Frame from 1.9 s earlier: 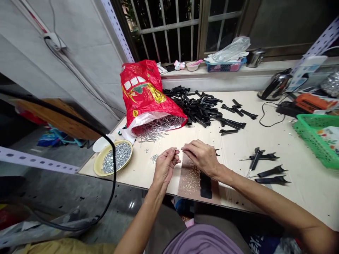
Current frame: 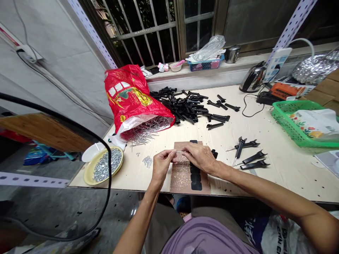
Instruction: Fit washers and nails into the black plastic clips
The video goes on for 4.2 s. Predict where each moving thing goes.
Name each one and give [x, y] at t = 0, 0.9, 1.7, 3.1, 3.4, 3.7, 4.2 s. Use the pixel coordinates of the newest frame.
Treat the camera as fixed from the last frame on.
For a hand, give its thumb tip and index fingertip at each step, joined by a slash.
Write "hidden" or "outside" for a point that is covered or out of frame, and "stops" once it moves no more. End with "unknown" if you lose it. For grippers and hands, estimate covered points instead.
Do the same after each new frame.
black plastic clip with nail: [203, 153] [208, 154] [210, 157] stops
left hand: [177, 152]/[177, 154] [182, 152]/[182, 156] [184, 153]/[184, 158] [185, 150]/[186, 152] [185, 149]/[187, 150] [184, 149]/[183, 152] [186, 150]/[186, 152]
right hand: [184, 153]/[185, 153] [188, 153]/[188, 154] [190, 155]/[190, 155] [190, 152]/[192, 158] [190, 151]/[190, 155] [192, 153]/[188, 151] [191, 153]/[186, 150]

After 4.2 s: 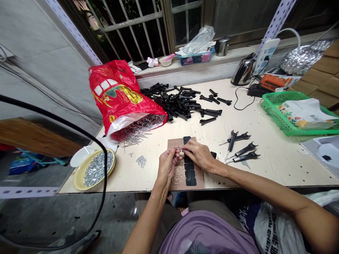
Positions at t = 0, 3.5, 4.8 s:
black plastic clip with nail: [202, 153] [210, 163] [205, 161]
right hand: [184, 150]/[179, 148] [189, 160]/[188, 156] [183, 162]/[183, 160]

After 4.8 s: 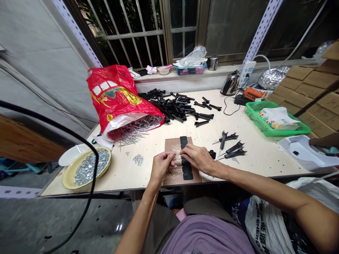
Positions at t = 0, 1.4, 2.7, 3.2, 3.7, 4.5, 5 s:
black plastic clip with nail: [201, 154] [202, 154] [203, 145] [203, 141] [211, 148] [239, 137] [239, 137]
bunch of black plastic clips: hidden hidden hidden hidden hidden [196, 116] [181, 125]
right hand: [182, 155]/[181, 154] [186, 152]/[184, 152] [191, 149]/[191, 153] [192, 148]/[191, 153] [200, 147]/[199, 149] [198, 121]/[195, 120] unknown

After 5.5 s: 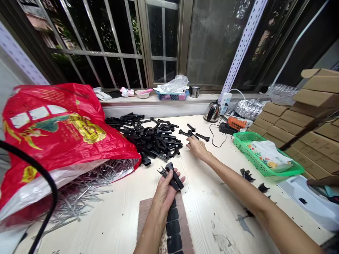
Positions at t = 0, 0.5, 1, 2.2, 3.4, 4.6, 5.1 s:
bunch of black plastic clips: [172, 176] [162, 176] [159, 176] outside outside outside outside
left hand: [173, 172]/[172, 168] [167, 168]/[167, 165] [165, 169]/[162, 165] outside outside outside outside
right hand: [188, 146]/[187, 144] [175, 176]/[175, 178] [182, 149]/[183, 143] [108, 202]/[109, 201] [86, 205]/[85, 203] outside outside

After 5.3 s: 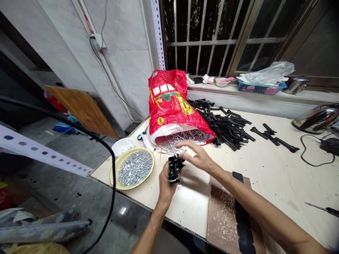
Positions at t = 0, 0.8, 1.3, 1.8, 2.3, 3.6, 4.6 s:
bunch of black plastic clips: [175, 169] [172, 165] [172, 162] [171, 161] [175, 161] [177, 159] [201, 151]
left hand: [183, 172]/[178, 163] [184, 171]/[180, 167] [184, 168]/[180, 165] [183, 168]/[180, 165] [185, 168]/[180, 164] [190, 165]/[184, 164] unknown
right hand: [181, 153]/[178, 148] [190, 140]/[189, 128] [183, 148]/[181, 144] [186, 148]/[184, 148] [194, 149]/[192, 144] [198, 142]/[196, 129] [203, 152]/[198, 149]

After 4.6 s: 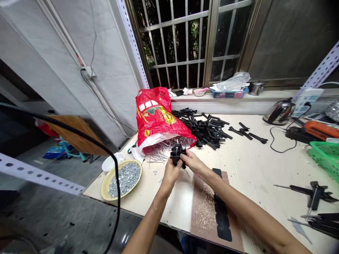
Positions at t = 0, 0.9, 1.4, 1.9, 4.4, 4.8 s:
bunch of black plastic clips: [177, 155] [177, 149] [177, 151] [176, 151] [212, 159] [212, 159]
right hand: [178, 155]/[176, 153] [184, 151]/[182, 147] unknown

